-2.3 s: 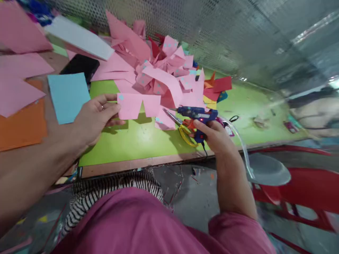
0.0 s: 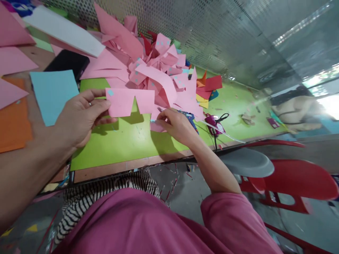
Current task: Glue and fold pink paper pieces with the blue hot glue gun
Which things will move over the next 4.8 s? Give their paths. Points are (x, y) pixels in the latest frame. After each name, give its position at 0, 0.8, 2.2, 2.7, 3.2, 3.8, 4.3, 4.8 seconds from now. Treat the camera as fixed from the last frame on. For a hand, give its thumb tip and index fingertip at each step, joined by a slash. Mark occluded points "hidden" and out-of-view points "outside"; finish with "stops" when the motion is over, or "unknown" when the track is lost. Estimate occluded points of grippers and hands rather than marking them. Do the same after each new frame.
blue hot glue gun: (188, 118) (188, 118) (188, 118) (188, 118) (185, 118) (216, 111) (175, 124) (168, 109)
left hand: (112, 102)/(110, 93) (116, 104)/(116, 95) (118, 106)/(117, 97) (113, 104)/(112, 97) (114, 108)/(114, 102) (120, 110)/(117, 103) (117, 108)/(113, 102) (123, 113)/(122, 101)
right hand: (158, 120)/(158, 122) (131, 109)/(121, 104) (136, 117)/(121, 111) (177, 117)/(179, 109) (188, 126)/(193, 129) (206, 125)/(204, 120) (163, 135)/(162, 136) (152, 118)/(154, 117)

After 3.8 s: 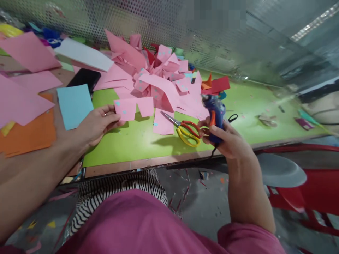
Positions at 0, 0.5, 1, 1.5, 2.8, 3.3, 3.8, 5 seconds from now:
notched pink paper cutout: (134, 106) (132, 105) (135, 105) (132, 110) (132, 97) stops
blue hot glue gun: (214, 113) (172, 126) (165, 112) (147, 113) (157, 131) (151, 132) hidden (146, 130)
left hand: (124, 116)/(121, 109) (121, 114)/(118, 108) (126, 118)/(125, 107) (134, 123)/(131, 115) (129, 115)/(127, 106) (131, 116)/(129, 107) (127, 115)/(125, 105) (130, 115)/(127, 105)
right hand: (204, 126)/(205, 122) (161, 136)/(162, 138) (151, 121)/(154, 121) (134, 119)/(144, 117) (143, 137)/(153, 136) (138, 138)/(149, 137) unknown

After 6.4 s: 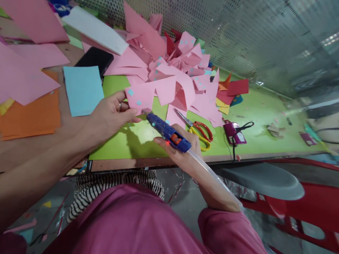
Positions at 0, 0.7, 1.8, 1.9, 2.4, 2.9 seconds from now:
notched pink paper cutout: (151, 92) (151, 92) (150, 100) (150, 99) (154, 101) (154, 97)
blue hot glue gun: (168, 131) (169, 130) (211, 118) (205, 120) (209, 122) (209, 122)
left hand: (148, 111)/(146, 97) (149, 112)/(146, 98) (143, 109)/(140, 97) (142, 109)/(139, 97) (150, 111)/(143, 99) (148, 110)/(143, 94)
right hand: (153, 136)/(171, 142) (153, 135)/(169, 141) (205, 129)/(211, 117) (207, 129)/(210, 117) (239, 157)/(238, 151) (156, 109)/(152, 109)

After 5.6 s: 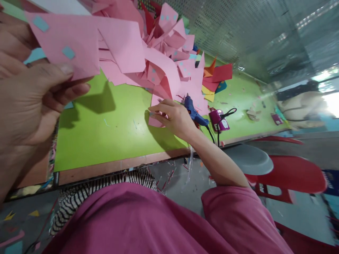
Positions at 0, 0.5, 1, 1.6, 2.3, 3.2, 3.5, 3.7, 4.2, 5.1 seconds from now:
notched pink paper cutout: hidden hidden (102, 58) (116, 73) (120, 76) (123, 80) (116, 74) (117, 81) (112, 81) (124, 84)
tiny light blue paper piece: hidden hidden (83, 66) (103, 82) (105, 85) (108, 89) (101, 82) (100, 83) hidden hidden
tiny light blue paper piece: hidden hidden (151, 110) (137, 104) (117, 97) (112, 93) (111, 92) (107, 95) (101, 93) hidden
right hand: (155, 113)/(148, 111) (154, 115)/(155, 116) (151, 108)/(154, 110) (112, 96)/(116, 98) (129, 104)/(122, 96) (118, 122)/(116, 100) (148, 105)/(145, 105) (175, 100)/(184, 118) (176, 115)/(183, 125) (130, 110)/(117, 98)

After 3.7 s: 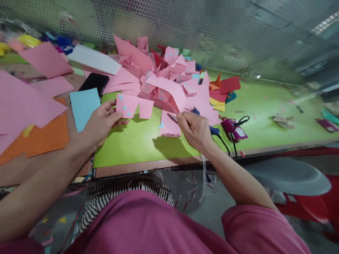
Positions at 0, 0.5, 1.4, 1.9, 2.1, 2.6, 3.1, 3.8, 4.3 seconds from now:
notched pink paper cutout: (135, 105) (131, 105) (140, 106) (144, 111) (143, 111) (140, 109) (139, 116) (133, 117) hidden
blue hot glue gun: (198, 115) (198, 115) (198, 115) (198, 115) (198, 115) (198, 115) (198, 115) (227, 107) (167, 127)
tiny light blue paper piece: (129, 114) (124, 114) hidden hidden hidden (131, 119) (129, 128) (124, 127) hidden
left hand: (126, 112)/(123, 102) (124, 110)/(124, 107) (137, 115)/(134, 108) (137, 118)/(136, 114) (136, 118)/(135, 114) (131, 116)/(129, 110) (138, 113)/(132, 111) (131, 113)/(132, 113) unknown
right hand: (178, 115)/(187, 128) (181, 126)/(190, 134) (144, 124)/(135, 116) (145, 125)/(138, 121) (145, 126)/(136, 123) (159, 106)/(163, 109) (154, 114)/(157, 121) (207, 123)/(210, 114) (160, 137)/(160, 136)

